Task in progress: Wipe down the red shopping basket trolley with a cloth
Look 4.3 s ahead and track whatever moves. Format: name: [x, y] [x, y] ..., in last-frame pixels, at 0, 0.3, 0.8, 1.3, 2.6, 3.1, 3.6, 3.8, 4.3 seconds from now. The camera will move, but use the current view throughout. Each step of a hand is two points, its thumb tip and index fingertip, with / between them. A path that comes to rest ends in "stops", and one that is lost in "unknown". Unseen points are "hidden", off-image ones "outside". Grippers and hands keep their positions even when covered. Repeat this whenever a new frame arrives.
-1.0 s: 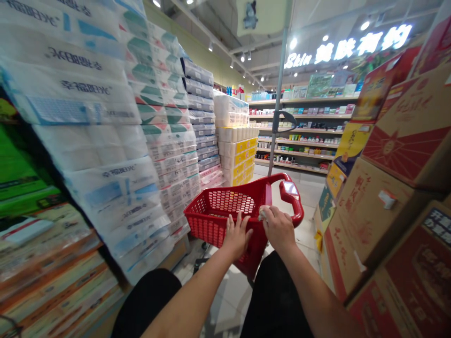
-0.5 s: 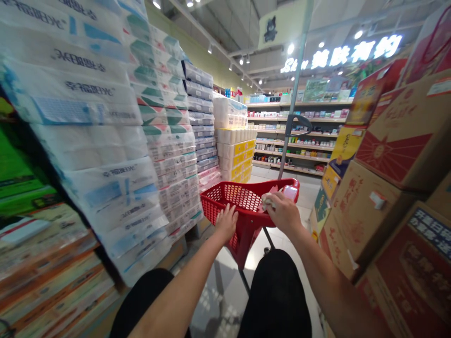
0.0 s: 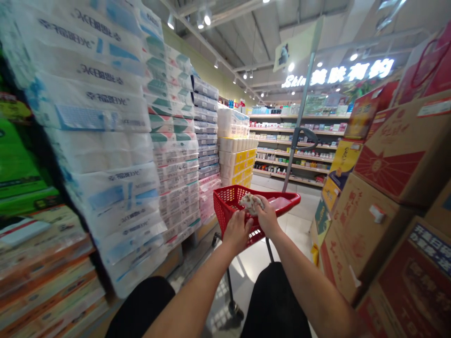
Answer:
red shopping basket trolley: [251, 216] [240, 224] [228, 232] [223, 230] [231, 232] [229, 232] [229, 229] stops
small whitish cloth: [251, 203] [240, 209] [213, 216] [208, 213] [208, 222] [203, 224] [206, 222] stops
left hand: [251, 220]/[249, 213] [223, 212]/[224, 217] [192, 212]/[195, 222] [198, 202]/[198, 203] [212, 223]/[212, 222] [202, 221]/[204, 223] [207, 221]/[206, 221] [206, 215]/[204, 223] [205, 215]/[203, 223]
right hand: [257, 203]/[254, 197] [245, 214]/[239, 213] [216, 215]/[210, 217] [210, 212]/[204, 206] [220, 211]/[216, 215] stops

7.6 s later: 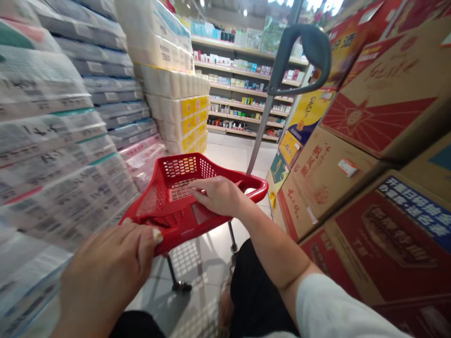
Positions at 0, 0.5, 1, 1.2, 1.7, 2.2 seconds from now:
red shopping basket trolley: [190, 207] [189, 203] [190, 204] [183, 203] [179, 205] [185, 200]
small whitish cloth: [155, 236] [163, 230] [172, 224] [171, 228] [172, 227] [156, 214]
left hand: [153, 236]/[152, 236] [161, 231]/[157, 238] [173, 229]/[165, 236] [170, 232]/[169, 226] [166, 227]/[164, 231] [148, 215]/[149, 216]
right hand: [191, 191]/[185, 192] [190, 190]/[185, 190] [189, 192]/[183, 192] [189, 193]/[181, 194] [183, 194]/[176, 194] [225, 189]/[225, 197]

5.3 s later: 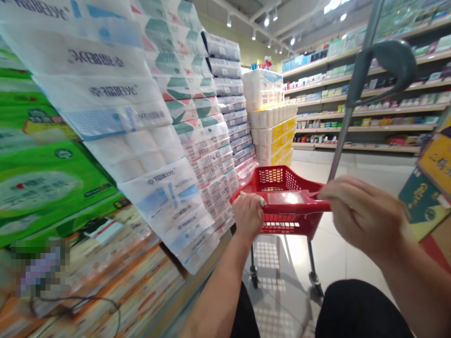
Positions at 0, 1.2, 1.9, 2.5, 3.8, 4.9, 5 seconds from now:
red shopping basket trolley: [283, 205] [284, 203] [284, 215] [281, 218] [280, 201] [284, 200] [284, 201]
small whitish cloth: [261, 201] [263, 198] [264, 202] [285, 209] [273, 188] [285, 190] [278, 192]
left hand: [261, 206]/[263, 202] [261, 194]/[257, 199] [259, 198]/[261, 197] [260, 200]/[258, 209] [259, 191]/[258, 198] stops
right hand: [343, 213]/[334, 205] [316, 194]/[317, 203] [301, 200]/[295, 189] [298, 206]/[289, 190] [272, 186]/[274, 188] [288, 185]/[287, 184] [282, 188]/[280, 185]

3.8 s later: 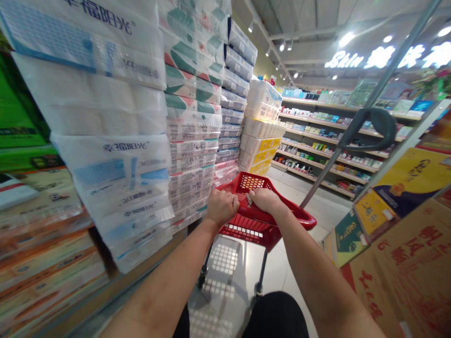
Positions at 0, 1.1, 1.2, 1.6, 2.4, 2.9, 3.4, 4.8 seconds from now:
small whitish cloth: [250, 198] [261, 203] [255, 203] [246, 211] [257, 202] [267, 203] [262, 200] [254, 198]
left hand: [236, 197]/[233, 204] [238, 198]/[234, 204] [238, 196]/[234, 203] [238, 196]/[234, 203] [237, 196]/[233, 203] [236, 196]/[232, 203] [250, 197]/[244, 201] [249, 195]/[242, 201]
right hand: [250, 196]/[251, 198] [266, 199]/[264, 198] [260, 200]/[258, 196] [250, 211]/[248, 196] [267, 201]/[265, 198] [274, 202]/[274, 202] [267, 198]/[266, 203] [259, 199]/[252, 193]

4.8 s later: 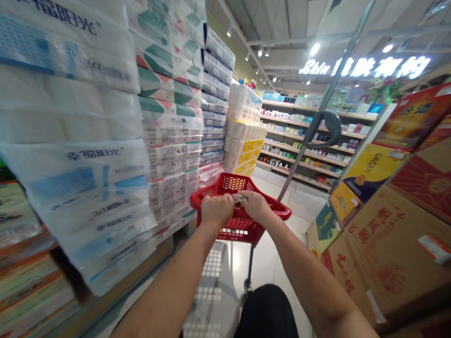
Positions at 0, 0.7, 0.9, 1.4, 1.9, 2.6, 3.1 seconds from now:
small whitish cloth: [238, 199] [239, 209] [252, 209] [259, 212] [258, 203] stops
right hand: [243, 199]/[236, 194] [244, 219]/[233, 210] [259, 216]/[248, 207] [264, 219]/[255, 204] [259, 204]/[258, 208] stops

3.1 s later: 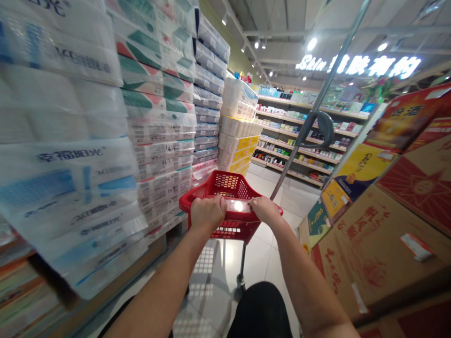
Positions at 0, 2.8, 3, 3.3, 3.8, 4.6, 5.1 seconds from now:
small whitish cloth: [251, 204] [246, 195] [243, 191] [239, 190] [233, 191] stops
right hand: [252, 205]/[252, 208] [244, 190]/[241, 195] [244, 193]/[238, 191] [236, 188]/[237, 196] [231, 192]/[231, 194] [233, 194]/[229, 187] [232, 196]/[229, 190]

